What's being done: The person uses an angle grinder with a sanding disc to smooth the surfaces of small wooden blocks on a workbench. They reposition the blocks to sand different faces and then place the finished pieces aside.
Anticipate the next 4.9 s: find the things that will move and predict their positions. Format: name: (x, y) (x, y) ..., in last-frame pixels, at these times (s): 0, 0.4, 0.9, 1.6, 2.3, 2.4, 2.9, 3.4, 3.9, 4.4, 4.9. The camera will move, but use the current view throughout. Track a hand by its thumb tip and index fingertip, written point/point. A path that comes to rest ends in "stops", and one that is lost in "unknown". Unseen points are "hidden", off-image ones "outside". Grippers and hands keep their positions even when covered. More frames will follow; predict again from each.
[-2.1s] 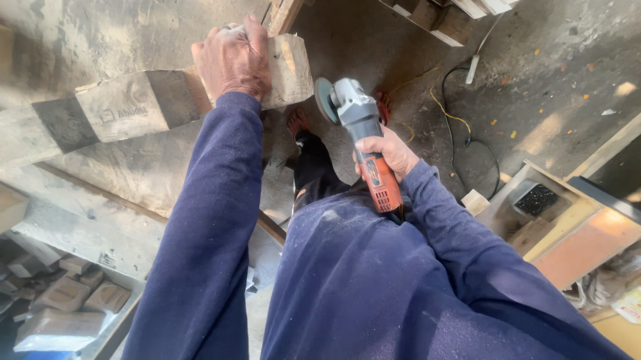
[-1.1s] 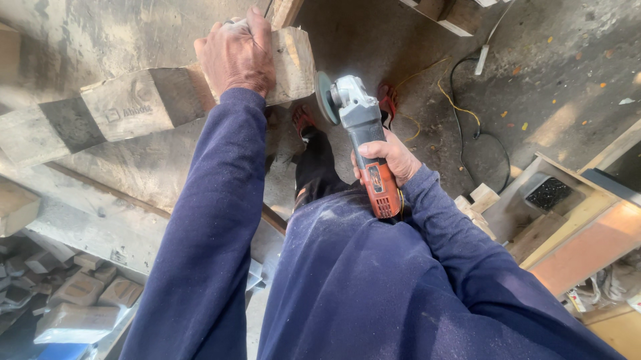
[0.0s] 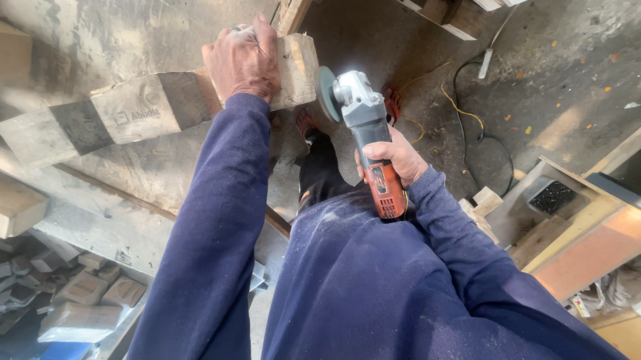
orange and grey angle grinder: (370, 140) (370, 122) (371, 106) (387, 117) (391, 123) (395, 123) (415, 132) (408, 152) (382, 151) (348, 150) (343, 158)
wooden plank with three blocks: (146, 108) (142, 106) (142, 105) (145, 114) (140, 108) (128, 106) (152, 68) (143, 73) (133, 27) (139, 22) (140, 26)
left hand: (260, 15)/(267, 52) (259, 15)/(269, 52) (260, 15)/(271, 54) (246, 88)/(191, 49) (175, 132)/(121, 83) (160, 122)/(85, 74) (161, 36)/(92, 42) (261, 143)/(273, 85) (301, 39)/(270, 9) outside/(279, 22) outside/(279, 29)
right hand: (368, 148)/(360, 136) (365, 126)/(360, 113) (367, 113)/(360, 100) (385, 122)/(374, 119) (391, 123)/(381, 119) (394, 121)/(385, 120) (415, 132)/(403, 126) (407, 150)/(390, 151) (380, 157)/(373, 140) (344, 161)/(340, 137) (337, 166)/(333, 145)

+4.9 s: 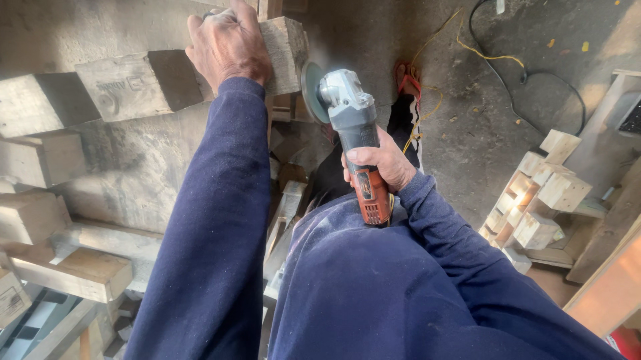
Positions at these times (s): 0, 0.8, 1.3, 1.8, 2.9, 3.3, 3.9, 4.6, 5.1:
orange and grey angle grinder: (358, 143) (360, 138) (359, 133) (364, 131) (371, 123) (368, 112) (363, 106) stops
right hand: (352, 153)/(345, 134) (355, 143)/(349, 130) (354, 139)/(348, 127) (357, 135)/(355, 125) (368, 130)/(359, 115) (365, 118)/(356, 108) (362, 114)/(354, 105) (359, 112)/(352, 105) (360, 109)/(356, 100)

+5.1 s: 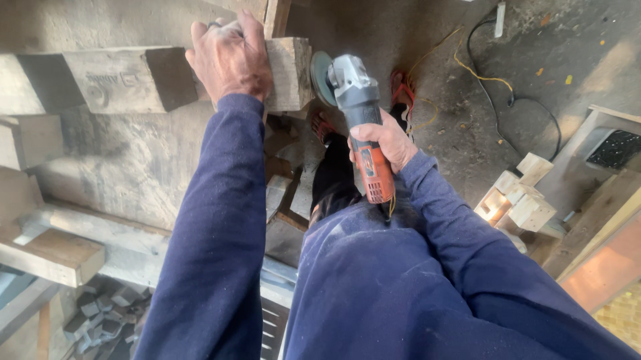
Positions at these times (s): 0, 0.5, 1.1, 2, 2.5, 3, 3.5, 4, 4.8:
orange and grey angle grinder: (363, 125) (357, 140) (359, 140) (354, 125) (358, 120) (358, 120) (354, 114) (359, 116) (360, 124)
left hand: (248, 5)/(255, 54) (247, 6)/(257, 51) (247, 3)/(259, 42) (246, 3)/(258, 41) (246, 5)/(258, 45) (246, 7)/(259, 42) (243, 10)/(256, 47) (250, 9)/(262, 36) (252, 7)/(256, 28)
right hand: (356, 130)/(353, 118) (353, 148)/(347, 131) (353, 149)/(346, 129) (349, 139)/(343, 118) (349, 131)/(347, 113) (351, 130)/(346, 114) (349, 122)/(344, 110) (353, 119)/(347, 111) (355, 129)/(354, 117)

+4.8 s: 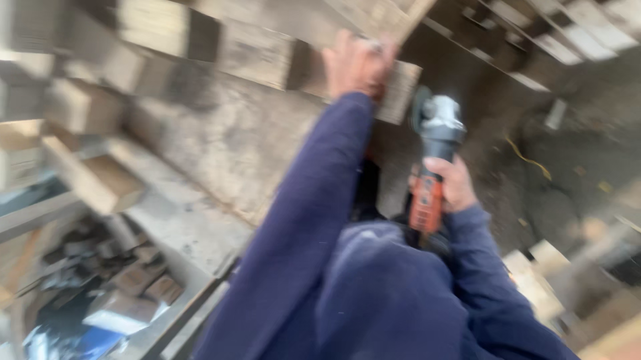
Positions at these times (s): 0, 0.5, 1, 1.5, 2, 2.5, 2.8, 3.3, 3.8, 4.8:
orange and grey angle grinder: (435, 160) (433, 171) (435, 162) (438, 150) (438, 148) (443, 147) (437, 150) (421, 182) (419, 181) (432, 158)
left hand: (391, 38)/(380, 55) (387, 34)/(377, 64) (389, 34)/(375, 73) (387, 34)/(375, 68) (386, 31)/(375, 68) (385, 32)/(375, 68) (387, 33)/(375, 69) (385, 33)/(377, 65) (384, 33)/(374, 67) (385, 33)/(375, 70)
right hand: (431, 162)/(429, 152) (431, 175)/(421, 162) (436, 166)/(425, 155) (438, 155)/(427, 147) (439, 152)/(429, 140) (441, 147)/(433, 136) (436, 158)/(428, 144) (421, 190)/(412, 167) (416, 184)/(412, 168) (432, 162)/(424, 149)

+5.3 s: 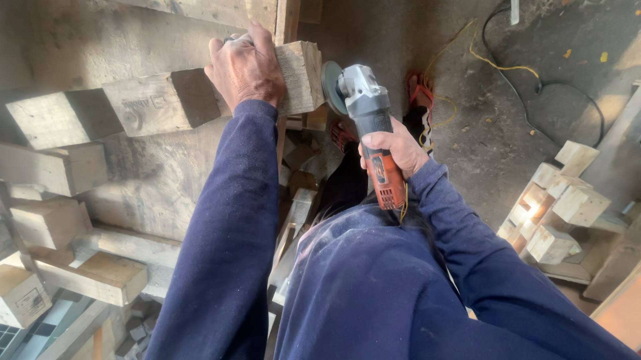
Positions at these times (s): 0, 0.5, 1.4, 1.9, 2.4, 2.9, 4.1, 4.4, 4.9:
orange and grey angle grinder: (372, 133) (375, 151) (374, 126) (417, 70) (309, 16) outside outside outside outside
wooden plank with three blocks: (156, 101) (157, 100) (156, 105) (164, 105) (164, 105) (164, 105) (161, 112) (190, 146) (202, 176)
left hand: (256, 25)/(270, 63) (255, 24)/(269, 64) (259, 27)/(272, 69) (433, 155)/(401, 126) (443, 111)/(379, 73) (350, 44)/(303, 19) (159, 97)/(150, 153) (183, 171)/(194, 163) (193, 204)/(213, 193)
right hand: (368, 140)/(361, 127) (371, 153)/(366, 141) (377, 131)/(368, 126) (436, 63)/(416, 67) outside/(358, 5) outside outside outside outside

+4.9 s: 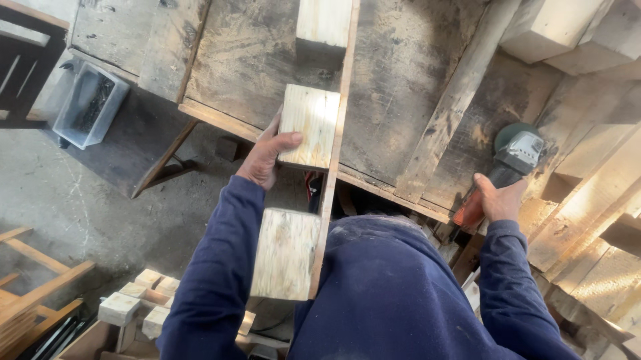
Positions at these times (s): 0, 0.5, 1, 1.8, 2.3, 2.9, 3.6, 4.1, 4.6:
wooden plank with three blocks: (311, 128) (278, 161) (319, 172) (265, 281) (215, 358) outside outside (138, 346) (152, 340)
left hand: (298, 142)/(286, 113) (288, 184)/(220, 124) (299, 226)/(251, 175) (297, 294)/(233, 293) (238, 352)/outside outside outside (146, 341)/(129, 355) outside
right hand: (479, 176)/(515, 177) (478, 169)/(504, 155) (455, 106)/(360, 64) (235, 154)/(224, 157) (223, 259)/(230, 251) (194, 305)/(201, 287) (176, 295)/(183, 280) (191, 300)/(200, 282) (172, 310)/(181, 296)

